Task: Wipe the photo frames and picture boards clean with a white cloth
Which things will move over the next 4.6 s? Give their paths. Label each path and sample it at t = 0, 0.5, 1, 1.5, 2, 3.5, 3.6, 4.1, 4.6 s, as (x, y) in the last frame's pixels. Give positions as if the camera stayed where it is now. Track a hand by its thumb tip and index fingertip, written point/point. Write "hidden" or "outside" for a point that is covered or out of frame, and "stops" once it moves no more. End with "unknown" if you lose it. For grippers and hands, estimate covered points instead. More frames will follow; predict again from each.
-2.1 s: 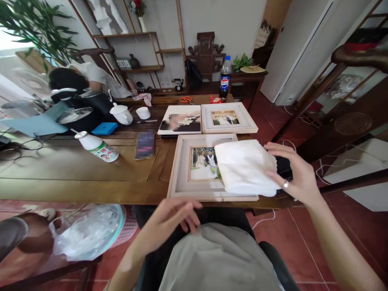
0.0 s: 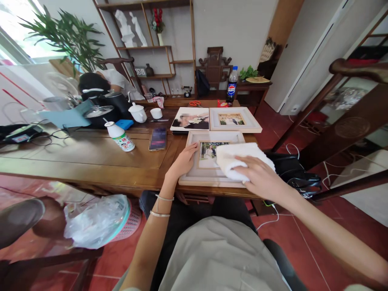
white cloth: (244, 161) (239, 151) (242, 138) (224, 171) (231, 144) (250, 178) (245, 162) (210, 132) (243, 139)
right hand: (248, 177)/(231, 171) (238, 164)/(225, 160) (236, 148)/(227, 139) (227, 188)/(208, 185) (225, 155)/(214, 150) (247, 187)/(232, 181) (245, 169)/(231, 159) (212, 143)/(200, 138) (242, 150)/(230, 147)

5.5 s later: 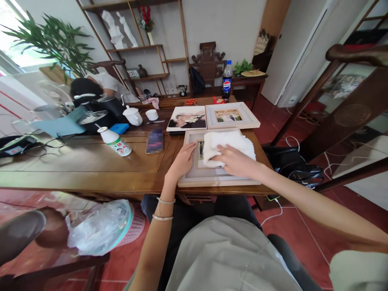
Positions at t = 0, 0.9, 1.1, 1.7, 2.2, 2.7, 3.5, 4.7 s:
white cloth: (228, 150) (222, 166) (224, 166) (227, 164) (251, 146) (254, 155) (235, 154) (224, 171)
right hand: (225, 162)/(210, 160) (218, 181)/(205, 184) (220, 178)/(206, 177) (210, 180)/(206, 181) (248, 157)/(235, 156) (249, 168)/(239, 170) (229, 168)/(216, 168) (218, 192)/(205, 192)

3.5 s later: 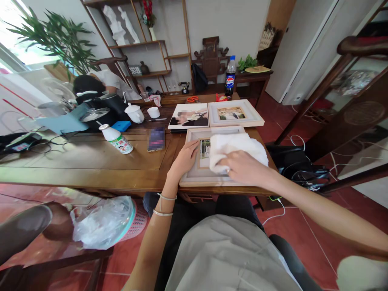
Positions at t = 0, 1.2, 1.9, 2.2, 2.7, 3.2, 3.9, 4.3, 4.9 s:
white cloth: (238, 153) (225, 171) (230, 165) (262, 159) (205, 129) (251, 126) (239, 136) (235, 141) (236, 135)
right hand: (231, 167)/(217, 167) (220, 192)/(206, 191) (213, 182)/(209, 184) (262, 172)/(251, 174) (204, 138)/(193, 138) (242, 133)/(233, 134) (239, 150)/(223, 141) (235, 155)/(219, 150) (235, 146)/(220, 140)

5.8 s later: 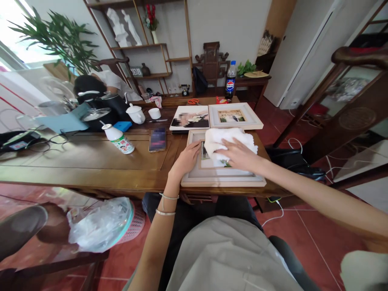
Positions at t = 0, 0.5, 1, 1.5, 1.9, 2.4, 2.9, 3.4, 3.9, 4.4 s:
white cloth: (230, 146) (233, 166) (233, 138) (219, 168) (251, 166) (248, 133) (261, 178) (229, 134) (230, 135) (247, 167)
right hand: (229, 158)/(214, 153) (227, 180)/(211, 179) (225, 148)/(212, 141) (203, 180)/(199, 180) (236, 180)/(229, 182) (241, 144)/(231, 140) (251, 187)/(236, 183) (219, 141)/(210, 137) (223, 140)/(215, 136) (241, 178)/(225, 175)

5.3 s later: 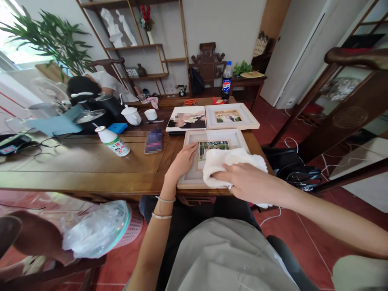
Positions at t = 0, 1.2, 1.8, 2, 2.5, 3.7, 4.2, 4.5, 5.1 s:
white cloth: (235, 171) (217, 163) (254, 160) (245, 145) (247, 167) (225, 171) (224, 140) (218, 173) (202, 132)
right hand: (232, 183)/(211, 180) (202, 177)/(194, 175) (248, 173)/(234, 172) (240, 155)/(227, 152) (243, 176)/(229, 179) (223, 189)/(205, 184) (218, 151)/(204, 148) (211, 189)/(197, 189) (199, 144)/(187, 139)

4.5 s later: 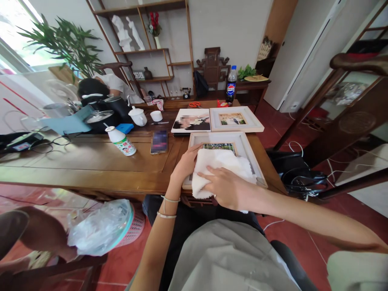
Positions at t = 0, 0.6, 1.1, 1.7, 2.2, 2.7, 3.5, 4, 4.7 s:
white cloth: (223, 175) (207, 134) (246, 134) (234, 169) (239, 143) (234, 150) (232, 160) (225, 155) (234, 183)
right hand: (215, 190)/(202, 190) (204, 146)/(192, 141) (241, 141)/(228, 137) (234, 182)/(217, 183) (237, 155)/(223, 152) (234, 164)/(217, 159) (229, 172)/(211, 170) (217, 168)/(207, 169) (232, 202)/(219, 209)

